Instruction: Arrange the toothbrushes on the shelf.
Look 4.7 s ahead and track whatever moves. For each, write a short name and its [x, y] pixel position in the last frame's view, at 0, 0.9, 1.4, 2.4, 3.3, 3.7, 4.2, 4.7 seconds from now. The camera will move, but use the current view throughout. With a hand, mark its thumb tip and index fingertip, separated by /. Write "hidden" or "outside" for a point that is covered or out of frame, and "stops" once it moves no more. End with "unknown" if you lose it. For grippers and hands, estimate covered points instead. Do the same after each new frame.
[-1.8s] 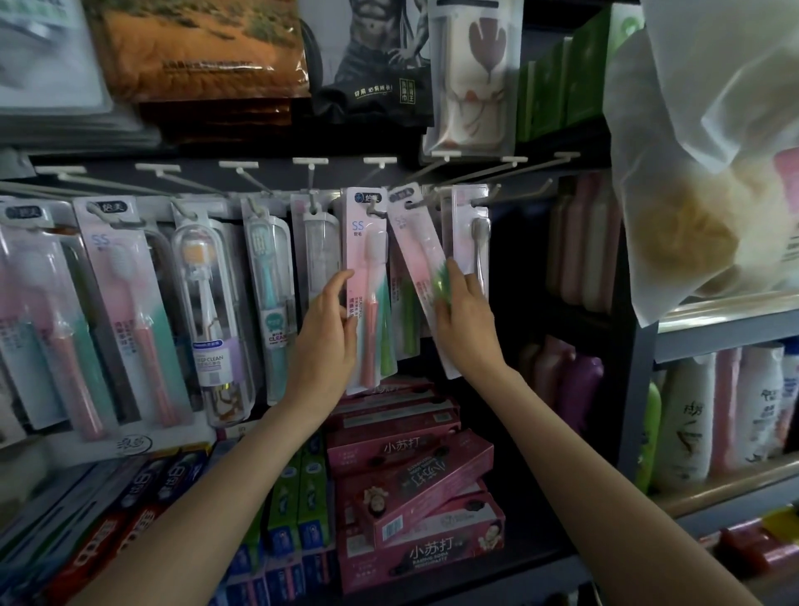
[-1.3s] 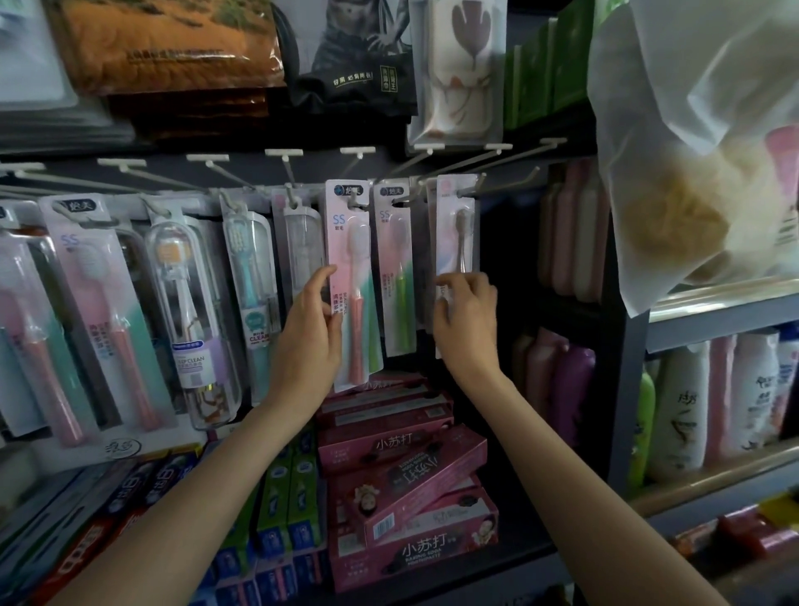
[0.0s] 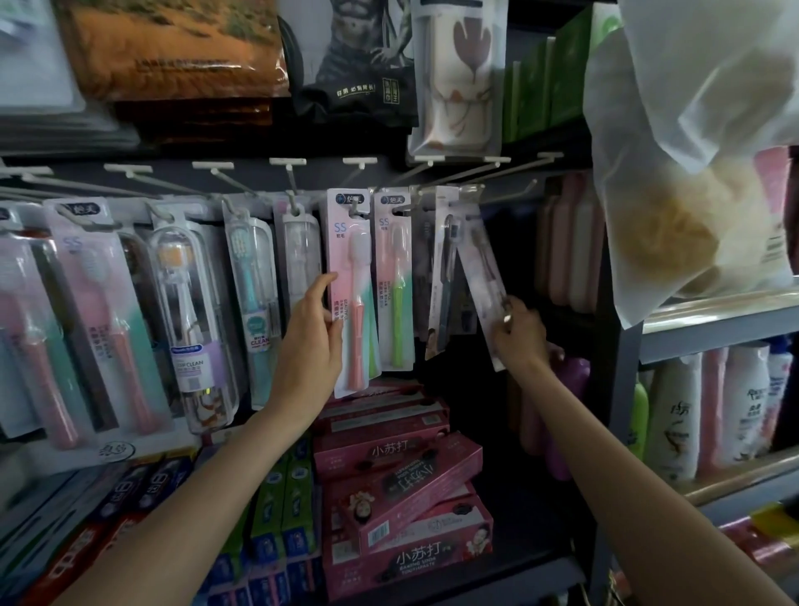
pink toothbrush in pink pack: [352, 291] [352, 291] [352, 291] [381, 279] [407, 280] [401, 253] [401, 253] hidden
green toothbrush in pink pack: hidden hidden hidden [344, 302] [344, 302] [363, 278] [409, 290] [388, 281]
clear toothbrush case with green label: [301, 260] [301, 260] [301, 260] [299, 303] [281, 297] [275, 299] [266, 296] [265, 291]
left hand: [340, 315]/[330, 269] [341, 316]/[331, 270] [331, 339]/[332, 298] [328, 332]/[286, 279] [307, 331]/[271, 272] [299, 334]/[267, 272] [294, 337]/[266, 275] [294, 338]/[265, 275]
right hand: [502, 322]/[506, 297] [488, 305]/[504, 287] [433, 296]/[439, 285] [378, 296]/[392, 259] [405, 282]/[429, 266] [371, 303]/[390, 268] [429, 300]/[425, 262] [393, 286]/[419, 248]

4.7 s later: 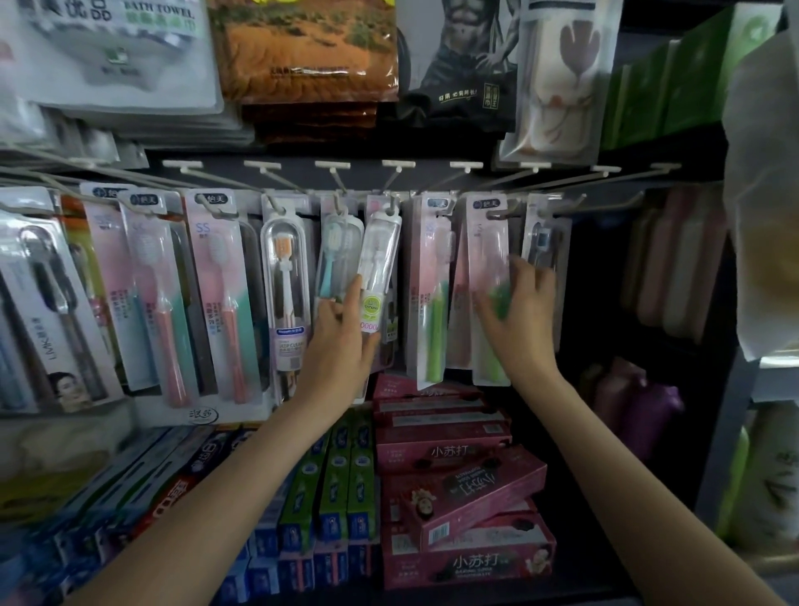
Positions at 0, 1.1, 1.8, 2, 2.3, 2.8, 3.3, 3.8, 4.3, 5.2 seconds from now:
green toothbrush in pink pack: [491, 285] [480, 305] [480, 305] [480, 305] [480, 305] [480, 305] hidden hidden hidden hidden
green toothbrush in pink pack: [433, 287] [479, 267] [504, 267] [513, 284] [504, 289] [508, 288] [494, 287] stops
clear toothbrush case with green label: [375, 285] [375, 283] [373, 285] [374, 287] [373, 287] [379, 284] [365, 283] [353, 282] [365, 284] [389, 294]
dark toothbrush in white pack: hidden hidden [394, 306] [394, 306] [394, 306] [394, 306] [394, 306] [386, 294] [429, 313] [565, 281]
left hand: [376, 331]/[356, 269] [375, 330]/[355, 270] [374, 331]/[353, 270] [373, 331]/[352, 269] [373, 331]/[352, 270] [385, 329]/[359, 271] [359, 335]/[340, 290] [342, 327]/[326, 284] [358, 335]/[341, 294] [403, 343]/[369, 285]
right hand: [477, 290]/[506, 254] [483, 324]/[503, 269] [506, 328]/[531, 275] [504, 317]/[535, 277] [490, 315]/[522, 281] [495, 318]/[528, 282] [381, 349]/[403, 314] [373, 336]/[399, 321] [485, 327]/[484, 297] [581, 332]/[596, 319]

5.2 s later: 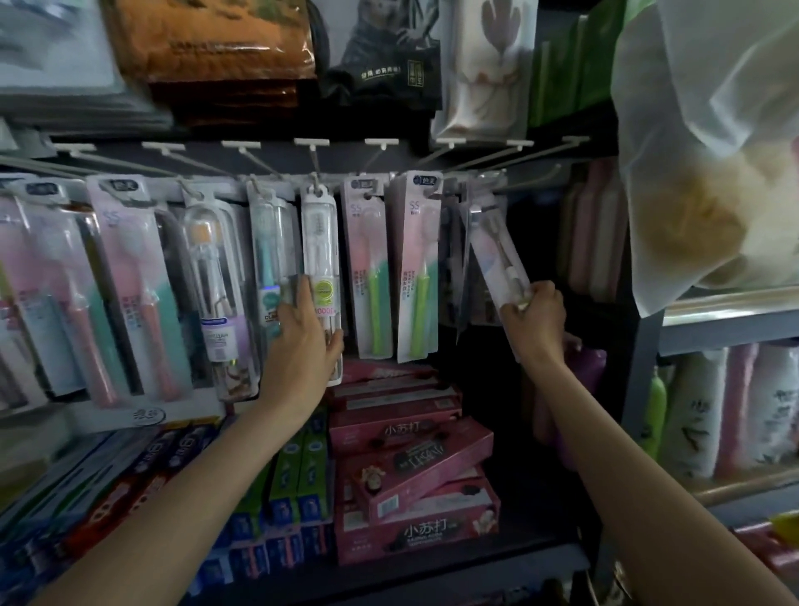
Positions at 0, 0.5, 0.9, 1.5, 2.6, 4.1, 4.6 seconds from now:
clear toothbrush case with green label: [322, 277] [323, 278] [323, 279] [290, 268] [338, 280] stops
teal toothbrush in clear case: [273, 269] [273, 269] [273, 269] [273, 269] [273, 269] [240, 310] outside
left hand: [341, 326]/[302, 270] [341, 339]/[309, 274] [342, 341]/[309, 275] [269, 348]/[265, 283] [237, 333]/[178, 282] [170, 338]/[158, 304] outside
right hand: [515, 304]/[530, 291] [510, 300]/[543, 275] [482, 309]/[511, 272] [368, 337]/[392, 290] [335, 315]/[365, 286] [250, 370]/[262, 321] [34, 393]/outside

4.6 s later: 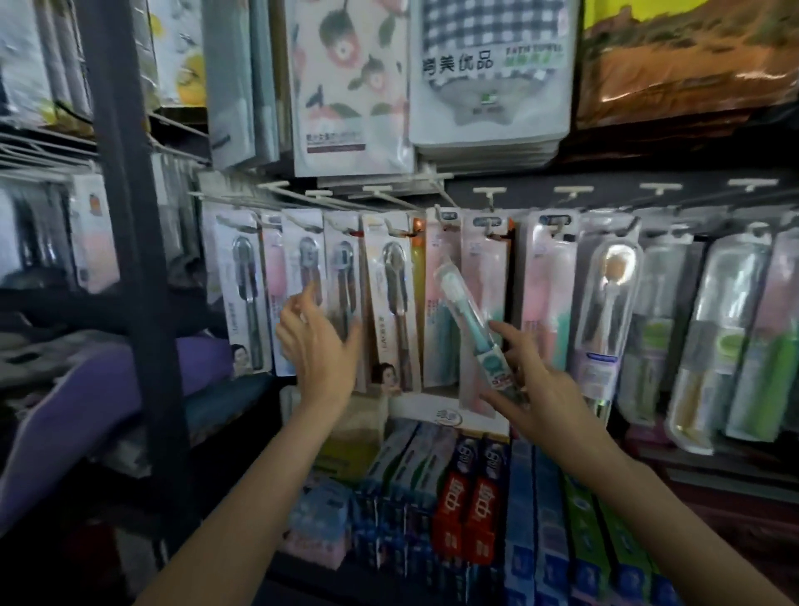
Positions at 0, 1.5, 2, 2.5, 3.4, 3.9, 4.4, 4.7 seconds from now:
teal toothbrush in clear case: [478, 332] [390, 317] [354, 321] [378, 334] [387, 331] [349, 335] [356, 330] [369, 331]
blue-gray toothbrush in LMK pack: [307, 269] [279, 279] [281, 273] [302, 279] [298, 277] [280, 270] [290, 273] [310, 277]
left hand: [355, 315]/[313, 286] [288, 313]/[255, 273] [291, 308]/[254, 273] [328, 314]/[283, 273] [310, 315]/[277, 270] [284, 308]/[251, 254] [301, 315]/[268, 267] [336, 315]/[288, 278]
right hand: [474, 392]/[479, 323] [400, 357]/[402, 313] [368, 352]/[363, 310] [392, 374]/[384, 326] [394, 370]/[391, 323] [357, 358]/[354, 318] [373, 360]/[368, 316] [396, 364]/[382, 317]

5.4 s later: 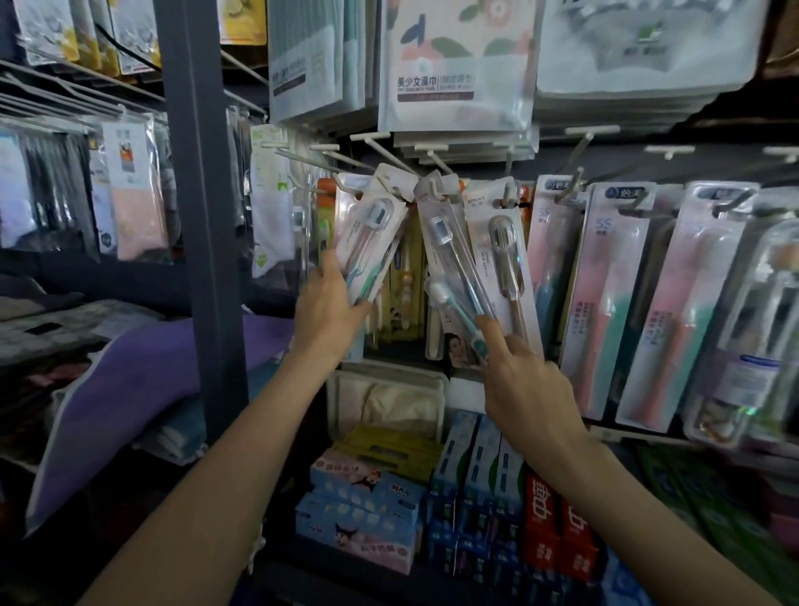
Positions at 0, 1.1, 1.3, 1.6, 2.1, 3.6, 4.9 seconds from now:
teal toothbrush in clear case: [464, 322] [549, 275] [552, 279] [537, 291] [499, 289] stops
blue-gray toothbrush in LMK pack: [370, 244] [376, 257] [378, 257] [381, 265] [379, 277] [425, 275] [509, 322]
blue-gray toothbrush in LMK pack: [454, 260] [434, 278] [434, 278] [434, 278] [426, 269] [546, 340] [662, 314]
left hand: [365, 298]/[336, 257] [397, 301]/[369, 287] [398, 300]/[371, 288] [415, 306]/[375, 273] [357, 317]/[357, 305] [423, 289]/[422, 288] [506, 340]/[498, 342]
right hand: [495, 364]/[482, 310] [540, 311]/[554, 262] [555, 321]/[555, 271] [532, 332]/[551, 279] [382, 341]/[403, 293] [577, 379]/[590, 353] [683, 341]/[701, 305]

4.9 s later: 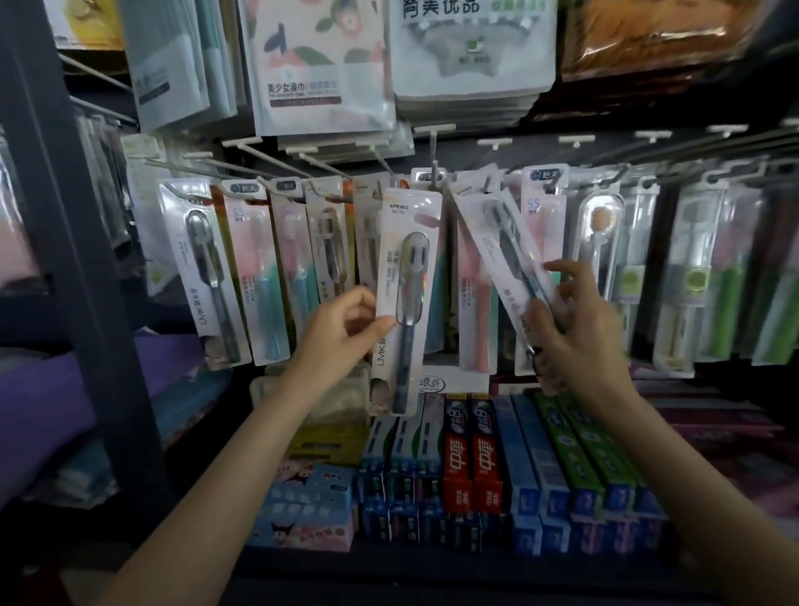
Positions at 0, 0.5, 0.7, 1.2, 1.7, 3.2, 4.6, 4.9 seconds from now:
blue-gray toothbrush in LMK pack: [404, 302] [447, 304] [474, 294] [503, 283] [472, 261] [484, 273] stops
blue-gray toothbrush in LMK pack: [516, 277] [485, 245] hidden hidden hidden hidden hidden hidden
gray toothbrush in LMK pack: [206, 275] [206, 275] [206, 275] [206, 275] [206, 275] [184, 273] [447, 264] [451, 268]
left hand: [397, 318]/[389, 320] [441, 313]/[432, 314] [469, 296]/[458, 302] [494, 283]/[481, 283] [342, 284]/[343, 277] [215, 306]/[211, 295] [395, 277]/[374, 260] [398, 292]/[367, 269]
right hand: [532, 296]/[541, 265] [486, 296]/[487, 273] [479, 281]/[489, 246] [513, 267]/[513, 233] [430, 282]/[428, 251] [282, 326]/[292, 279] [461, 236]/[453, 196] [470, 255]/[465, 221]

